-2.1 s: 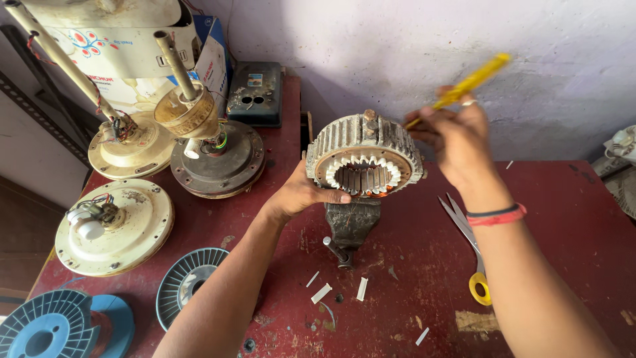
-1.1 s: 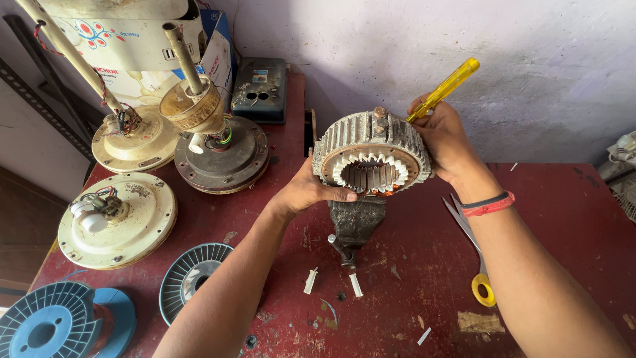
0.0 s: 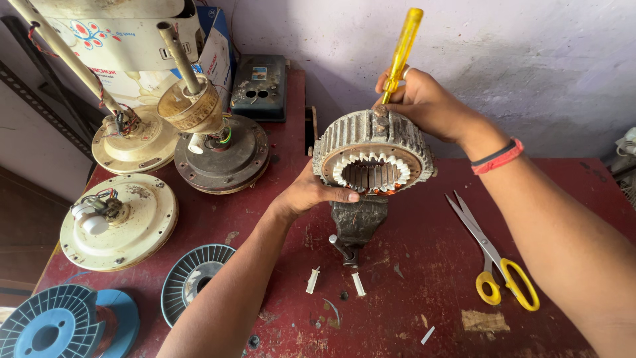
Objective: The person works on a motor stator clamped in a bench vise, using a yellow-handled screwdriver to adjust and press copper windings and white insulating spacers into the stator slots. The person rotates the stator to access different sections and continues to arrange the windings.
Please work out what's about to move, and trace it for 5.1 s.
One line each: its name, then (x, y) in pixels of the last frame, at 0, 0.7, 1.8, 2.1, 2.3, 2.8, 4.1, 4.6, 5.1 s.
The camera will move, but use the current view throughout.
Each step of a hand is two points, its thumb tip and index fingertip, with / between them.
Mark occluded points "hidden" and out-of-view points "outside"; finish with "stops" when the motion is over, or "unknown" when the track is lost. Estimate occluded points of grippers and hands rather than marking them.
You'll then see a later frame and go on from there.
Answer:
yellow-handled screwdriver: (391, 86) (361, 86) (332, 95) (351, 91) (371, 88) (463, 109) (392, 281) stops
left hand: (357, 199)/(358, 151) (356, 198)/(357, 149) (357, 197)/(355, 147) (358, 197)/(356, 149) (356, 199)/(357, 150) (355, 201)/(355, 151) (355, 200)/(353, 153) (352, 203)/(356, 171) (358, 203)/(361, 179)
right hand: (380, 109)/(380, 92) (358, 116)/(349, 95) (334, 120)/(321, 105) (352, 119)/(339, 97) (368, 113)/(354, 93) (451, 115)/(450, 106) (442, 174)/(436, 173) (399, 125)/(384, 125) (406, 124)/(389, 122)

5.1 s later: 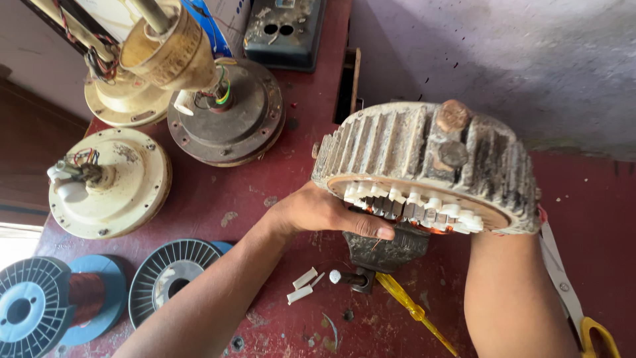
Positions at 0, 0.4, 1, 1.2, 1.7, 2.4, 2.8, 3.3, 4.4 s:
ribbed gray motor stator: (425, 174) (423, 171) (429, 167) (430, 162) (424, 160) (423, 167) (424, 174) (416, 176) (412, 178)
left hand: (384, 236)/(397, 195) (385, 238)/(396, 185) (389, 237)/(402, 180) (390, 237)/(401, 185) (388, 231)/(400, 185) (389, 235)/(399, 188) (382, 238)/(396, 188) (377, 230)/(393, 169) (381, 235)/(378, 167)
right hand: (492, 115)/(461, 107) (495, 103)/(459, 94) (496, 100)/(455, 90) (498, 101)/(454, 91) (504, 100)/(456, 89) (510, 99)/(453, 86) (518, 100)/(455, 87) (495, 122)/(428, 109) (405, 260)/(426, 197)

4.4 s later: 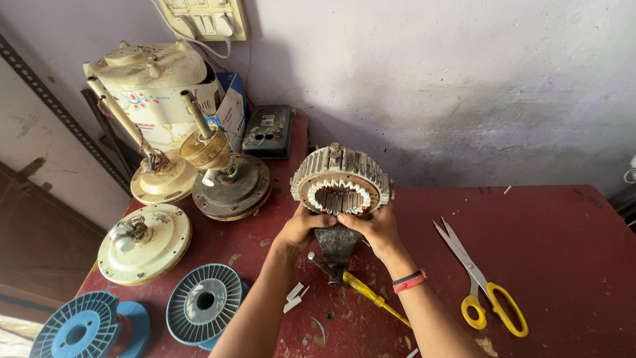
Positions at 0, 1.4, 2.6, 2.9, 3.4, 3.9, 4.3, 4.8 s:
left hand: (333, 219)/(328, 188) (334, 225)/(327, 201) (330, 230)/(327, 195) (336, 228)/(327, 191) (334, 225)/(327, 196) (338, 226)/(330, 198) (338, 227)/(331, 201) (338, 225)/(328, 196)
right hand: (341, 219)/(348, 189) (346, 235)/(349, 190) (348, 232)/(344, 194) (351, 231)/(346, 187) (347, 232)/(342, 196) (349, 229)/(344, 199) (349, 236)/(344, 200) (352, 235)/(346, 198)

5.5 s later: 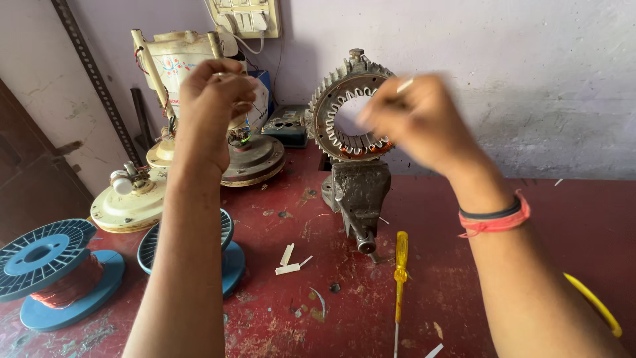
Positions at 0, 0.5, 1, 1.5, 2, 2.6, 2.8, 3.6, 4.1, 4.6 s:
ribbed gray motor stator: (356, 112) (356, 112) (356, 112) (368, 113) (382, 114) (383, 105) (374, 103) stops
dark metal bench vise: (358, 195) (358, 195) (356, 205) (355, 194) (359, 199) (351, 203) (352, 209) stops
left hand: (252, 83)/(243, 71) (307, 200)/(308, 195) (308, 197)/(312, 181) (315, 205)/(305, 200) (298, 190)/(287, 173) (308, 196)/(298, 180) (332, 198)/(320, 184) (352, 198)/(332, 208) (337, 152)/(334, 139) (376, 154)/(374, 132)
right hand: (368, 116)/(373, 126) (342, 221)/(355, 210) (339, 189)/(339, 185) (391, 189)/(392, 195) (448, 172)/(437, 174) (425, 147)/(415, 131) (433, 141)/(432, 135) (405, 166)/(423, 178) (397, 265)/(434, 262) (408, 185)/(424, 178)

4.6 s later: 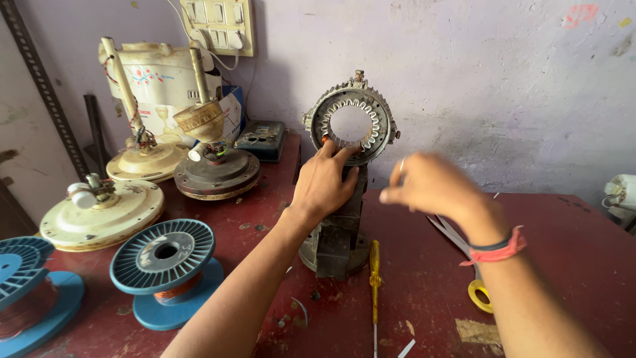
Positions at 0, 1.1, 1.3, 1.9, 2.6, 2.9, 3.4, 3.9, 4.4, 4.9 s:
yellow-handled screwdriver: (375, 280) (375, 280) (375, 280) (375, 280) (403, 254) (426, 105) (375, 110) (370, 113) (370, 113) (362, 115)
left hand: (354, 169)/(353, 149) (347, 159)/(346, 153) (347, 159)/(346, 154) (345, 158)/(346, 154) (337, 162)/(336, 147) (335, 163)/(334, 150) (338, 163)/(342, 151) (343, 162)/(350, 150) (348, 157)/(347, 153) (349, 157)/(348, 153)
right hand: (384, 198)/(397, 192) (360, 159)/(357, 153) (362, 161)/(358, 155) (367, 221)/(391, 222) (383, 241)/(398, 246) (431, 82)/(428, 84) (382, 91)/(379, 98) (369, 94)/(370, 102) (374, 92)/(372, 97) (359, 100)/(366, 96)

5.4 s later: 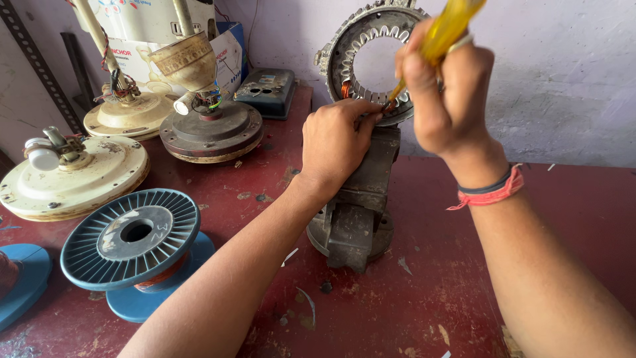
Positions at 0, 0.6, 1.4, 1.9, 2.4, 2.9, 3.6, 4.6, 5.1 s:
yellow-handled screwdriver: (422, 60) (419, 56) (422, 35) (407, 36) (412, 41) (433, 34) (427, 37) (459, 45) (449, 52)
right hand: (414, 55)/(408, 48) (398, 57)/(401, 61) (396, 31)/(413, 27) (389, 29)/(396, 29) (397, 39)/(393, 74) (427, 22)/(420, 42) (408, 45)/(408, 57) (431, 53)/(429, 68) (420, 57)/(423, 74)

